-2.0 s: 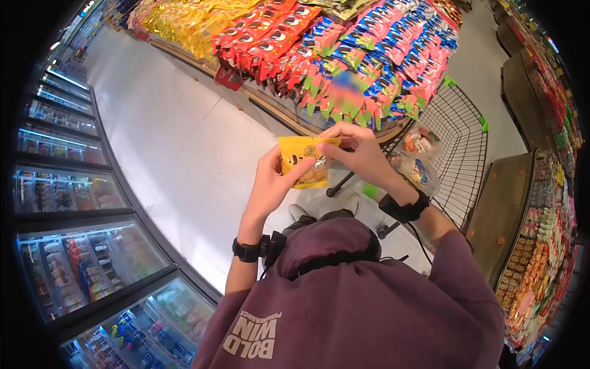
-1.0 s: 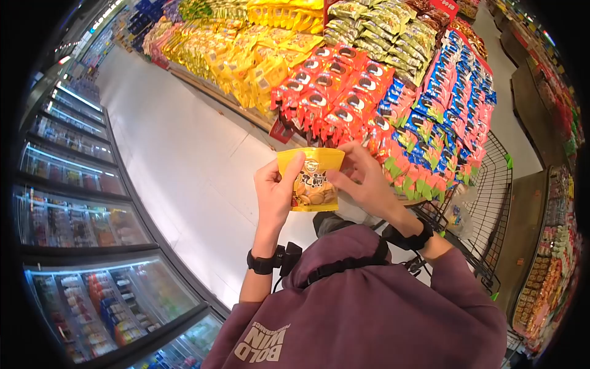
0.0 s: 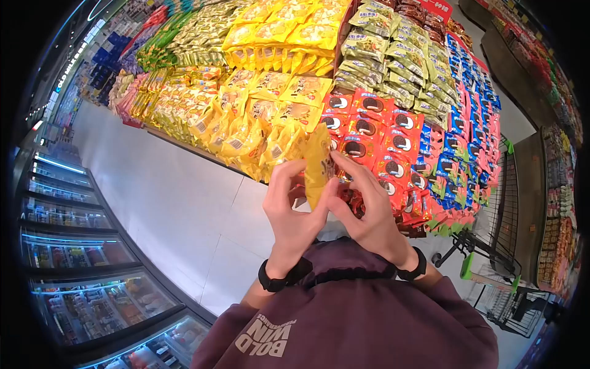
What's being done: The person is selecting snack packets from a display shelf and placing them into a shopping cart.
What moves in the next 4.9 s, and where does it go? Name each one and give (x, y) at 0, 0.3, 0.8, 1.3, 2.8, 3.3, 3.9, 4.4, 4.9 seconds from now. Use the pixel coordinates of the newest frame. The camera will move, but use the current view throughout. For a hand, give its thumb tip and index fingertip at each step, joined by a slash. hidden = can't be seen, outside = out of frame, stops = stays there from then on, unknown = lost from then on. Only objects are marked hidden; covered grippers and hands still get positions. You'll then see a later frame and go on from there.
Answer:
yellow cracker packet: (319, 166) (295, 160) (248, 165) (235, 172) (230, 188) (231, 181) (239, 188) (245, 191) (242, 187)
left hand: (328, 181)/(312, 159) (286, 186)/(286, 174) (257, 193)/(233, 155) (227, 161)/(234, 154) (209, 173)/(205, 170) (209, 177)/(204, 176) (214, 165)/(213, 164) (216, 167)/(216, 167) (217, 170)/(230, 180)
right hand: (327, 202)/(340, 156) (298, 174)/(298, 153) (257, 190)/(253, 154) (246, 186)/(258, 161) (262, 174)/(262, 181) (263, 189)/(260, 189) (270, 178)/(274, 161) (253, 197)/(249, 181) (262, 172)/(273, 195)

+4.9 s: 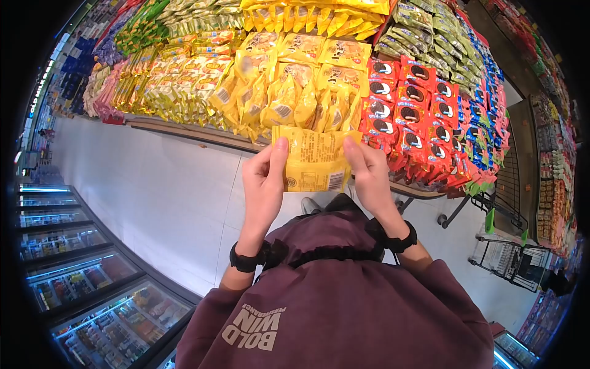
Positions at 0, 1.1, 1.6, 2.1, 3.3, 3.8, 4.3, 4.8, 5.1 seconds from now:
yellow cracker packet: (315, 161) (310, 134) (312, 135) (324, 150) (344, 148) (410, 155) (385, 98) (295, 78) (297, 84)
left hand: (283, 142)/(297, 154) (300, 148)/(281, 116) (302, 150)/(284, 116) (301, 139)/(293, 119) (345, 151)/(353, 133) (420, 138)/(427, 128) (308, 65)/(309, 52) (253, 47)/(253, 50) (268, 53)/(267, 52)
right hand: (343, 140)/(348, 167) (322, 166)/(314, 147) (324, 169)/(316, 152) (347, 171)/(347, 148) (371, 172)/(368, 170) (437, 154)/(465, 136) (386, 76)/(385, 50) (294, 55)/(292, 45) (299, 62)/(295, 55)

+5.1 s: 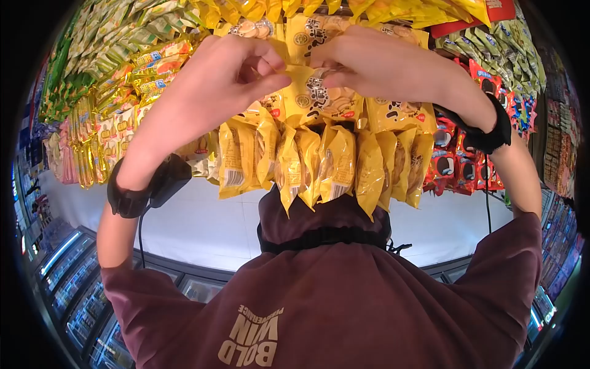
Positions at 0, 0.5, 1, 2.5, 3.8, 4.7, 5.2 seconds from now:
yellow cracker packet: (320, 95) (326, 93) (325, 94) (334, 105) stops
yellow cracker packet: (399, 113) (399, 113) (399, 113) hidden (400, 107) (400, 106) (410, 107)
left hand: (277, 82)/(271, 75) (295, 66)/(287, 56) (289, 62)/(286, 55) (303, 83)/(314, 30) (350, 120)/(383, 75) (345, 117)/(388, 62) (350, 106)/(372, 63)
right hand: (333, 84)/(321, 67) (373, 63)/(377, 57) (371, 64)/(375, 63) (339, 91)/(335, 38) (416, 108)/(426, 100) (408, 108)/(409, 67) (430, 114)/(432, 87)

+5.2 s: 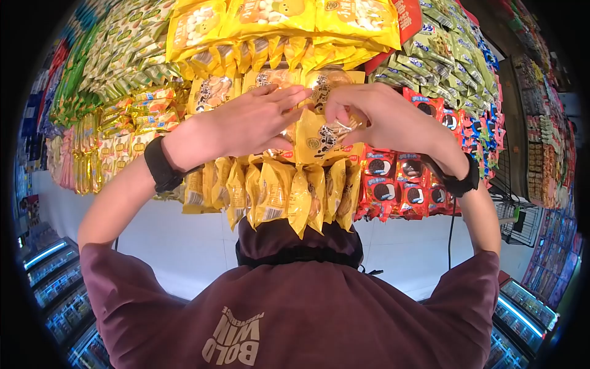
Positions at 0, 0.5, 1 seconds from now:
left hand: (285, 144)/(304, 106) (303, 109)/(311, 98) (298, 105)/(310, 96)
right hand: (346, 142)/(341, 119) (346, 116)/(346, 100) (369, 115)/(369, 105)

